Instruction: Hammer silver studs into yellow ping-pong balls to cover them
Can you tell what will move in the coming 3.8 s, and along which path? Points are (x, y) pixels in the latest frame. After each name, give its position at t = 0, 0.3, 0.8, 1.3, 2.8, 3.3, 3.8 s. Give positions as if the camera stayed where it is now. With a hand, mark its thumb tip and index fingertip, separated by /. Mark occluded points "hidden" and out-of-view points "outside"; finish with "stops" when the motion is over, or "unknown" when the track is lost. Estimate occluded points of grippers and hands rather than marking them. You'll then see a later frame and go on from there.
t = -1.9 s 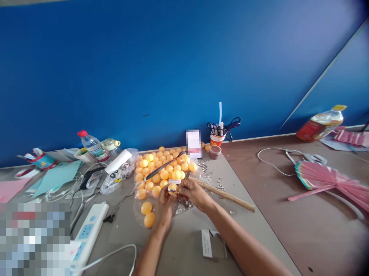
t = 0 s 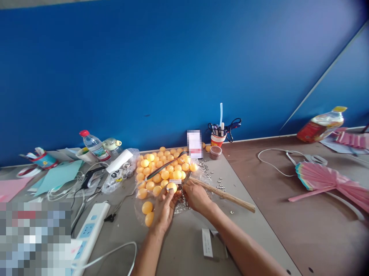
right hand: (187, 194)/(185, 195) (185, 191)/(184, 193) (177, 189)/(179, 190) (176, 191)/(177, 191) (179, 194)/(179, 194) (180, 193)/(179, 192) (180, 192)/(181, 191)

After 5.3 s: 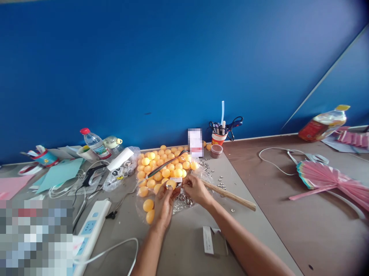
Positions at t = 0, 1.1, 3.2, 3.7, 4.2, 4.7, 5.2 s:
right hand: (185, 188)/(185, 187) (176, 189)/(179, 188) (178, 190)/(181, 192) (178, 191)/(180, 190) (178, 186)/(182, 186) (190, 190)/(187, 190) (188, 187)/(186, 189)

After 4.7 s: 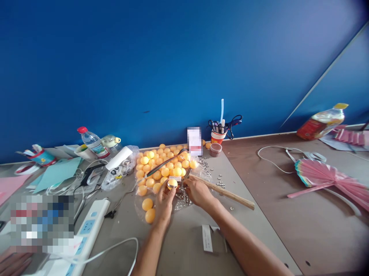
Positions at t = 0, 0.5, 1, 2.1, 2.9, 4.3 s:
right hand: (189, 189)/(186, 189) (187, 186)/(185, 187) (186, 185)/(185, 187) (179, 186)/(182, 183) (176, 187)/(179, 188) (177, 189)/(181, 190)

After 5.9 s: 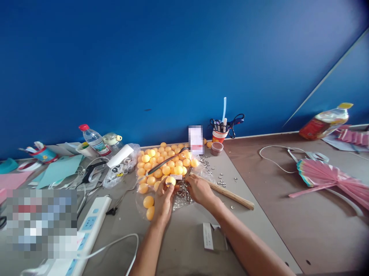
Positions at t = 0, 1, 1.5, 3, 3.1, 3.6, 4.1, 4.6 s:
left hand: (174, 183)/(171, 181) (179, 190)/(173, 181) (172, 183)/(170, 179) (175, 184)/(174, 180) (175, 183)/(173, 180) (175, 184)/(173, 181) stops
right hand: (190, 187)/(188, 187) (187, 186)/(186, 188) (186, 184)/(186, 186) (176, 185)/(180, 186) (177, 186)/(179, 187) (179, 187)/(179, 188) stops

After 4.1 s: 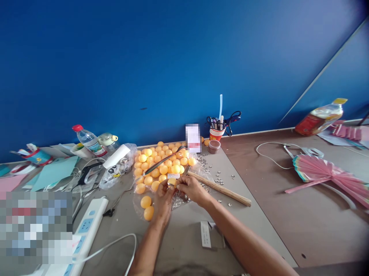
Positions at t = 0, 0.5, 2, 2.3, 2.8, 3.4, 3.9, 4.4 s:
right hand: (177, 187)/(177, 188) (177, 188)/(177, 189) (186, 187)/(183, 188) (184, 184)/(182, 186) (176, 180)/(180, 183) (173, 185)/(176, 186) (175, 187)/(177, 187) (175, 187)/(177, 188)

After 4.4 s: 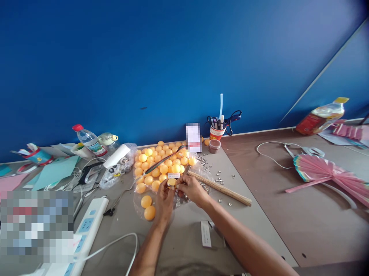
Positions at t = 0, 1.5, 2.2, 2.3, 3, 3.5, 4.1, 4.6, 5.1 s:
right hand: (175, 187)/(178, 188) (184, 187)/(182, 191) (178, 180)/(181, 182) (177, 182)/(180, 183) (174, 185)/(176, 185) (174, 185)/(177, 186) (176, 186)/(179, 187) stops

